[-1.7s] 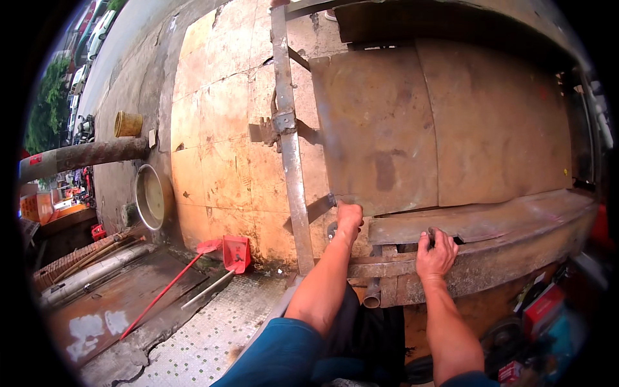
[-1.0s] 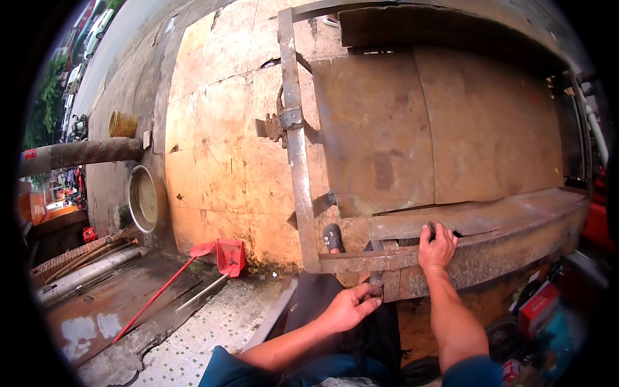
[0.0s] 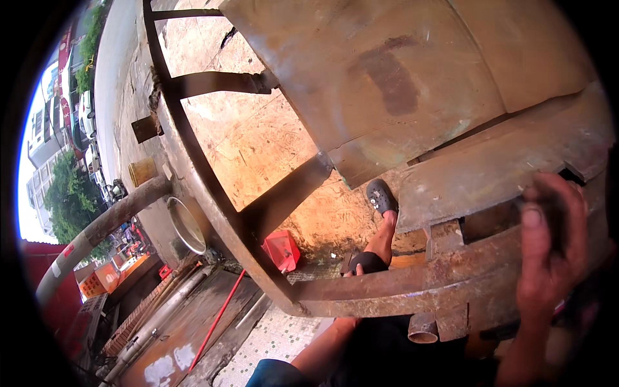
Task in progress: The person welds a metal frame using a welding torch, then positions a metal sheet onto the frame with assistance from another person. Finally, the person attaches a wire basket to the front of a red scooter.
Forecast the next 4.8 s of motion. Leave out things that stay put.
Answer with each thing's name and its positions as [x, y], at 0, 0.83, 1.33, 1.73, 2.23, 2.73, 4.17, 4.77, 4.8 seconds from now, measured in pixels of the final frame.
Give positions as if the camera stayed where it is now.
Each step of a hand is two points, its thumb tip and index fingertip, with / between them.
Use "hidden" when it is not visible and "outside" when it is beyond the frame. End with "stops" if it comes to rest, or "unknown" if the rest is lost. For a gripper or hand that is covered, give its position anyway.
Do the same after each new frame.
left hand: [372, 286]/[360, 268] [385, 274]/[359, 257] [389, 274]/[365, 259] [378, 309]/[364, 296] [314, 305]/[304, 288] [257, 282]/[257, 270] [191, 97]/[201, 97] [182, 98]/[193, 102] [180, 97]/[191, 101]

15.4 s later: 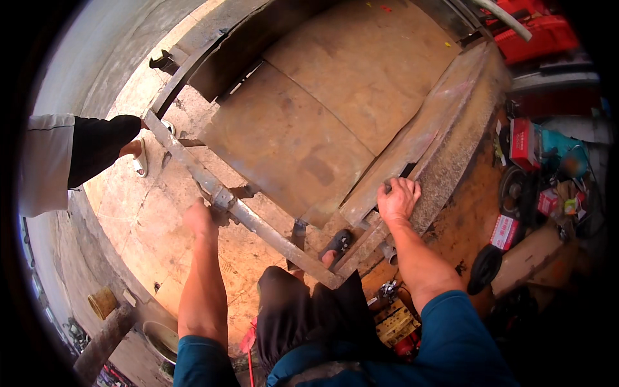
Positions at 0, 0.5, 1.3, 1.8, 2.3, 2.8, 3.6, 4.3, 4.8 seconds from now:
left hand: [200, 198]/[208, 204] [200, 198]/[206, 204] [198, 200]/[205, 206] [198, 200]/[204, 206] [203, 200]/[209, 204] [213, 252]/[215, 249] [193, 346]/[195, 345] unknown
right hand: [384, 185]/[389, 183] [383, 184]/[388, 182] [382, 184]/[388, 182] [383, 184]/[388, 183] [385, 186]/[391, 184] [388, 175]/[396, 169] [210, 246]/[212, 234] [84, 191]/[88, 184] [108, 219]/[110, 218]

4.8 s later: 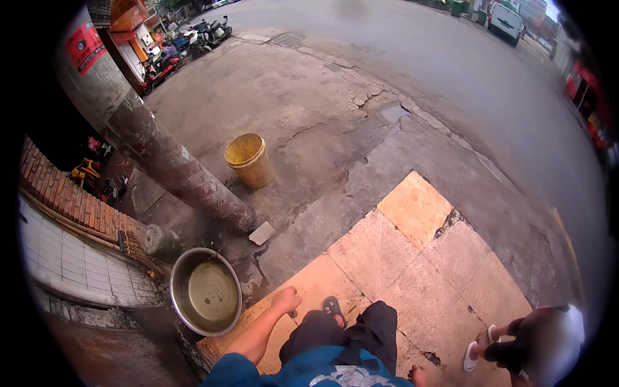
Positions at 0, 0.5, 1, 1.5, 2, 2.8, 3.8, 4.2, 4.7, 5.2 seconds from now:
left hand: [301, 297]/[296, 290] [296, 239]/[292, 243] [265, 172]/[262, 180] [266, 157]/[268, 162] [233, 122]/[235, 124] [209, 111]/[210, 112] [170, 102]/[170, 102] [164, 100]/[164, 101] [149, 95]/[148, 97] [157, 88]/[157, 90]
right hand: [416, 356]/[415, 357] [437, 199]/[437, 202] [367, 122]/[370, 123] [328, 87]/[332, 89] [260, 66]/[263, 67] [239, 62]/[241, 64] [207, 67]/[208, 67] [172, 69]/[174, 70] [191, 69]/[191, 71] [182, 62]/[183, 62]

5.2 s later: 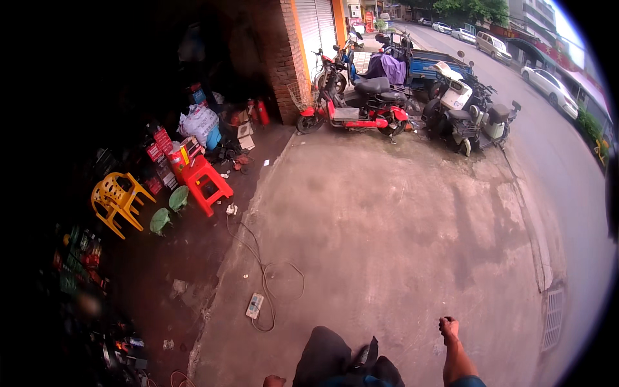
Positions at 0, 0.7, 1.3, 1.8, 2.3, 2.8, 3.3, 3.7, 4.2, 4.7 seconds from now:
left hand: [285, 378]/[283, 378] [286, 208]/[282, 211] [291, 203]/[289, 205] [291, 113]/[289, 116] [296, 104]/[294, 107] [294, 95]/[292, 98] [300, 96]/[298, 97] [296, 101]/[295, 101] [297, 100]/[296, 102] [294, 108]/[293, 110]
right hand: [442, 321]/[442, 321] [416, 274]/[412, 277] [368, 98]/[369, 102] [351, 72]/[353, 73] [340, 61]/[343, 62] [335, 60]/[341, 65] [336, 63]/[341, 67] [339, 68]/[346, 72] [340, 66]/[347, 73] [343, 67]/[351, 72]

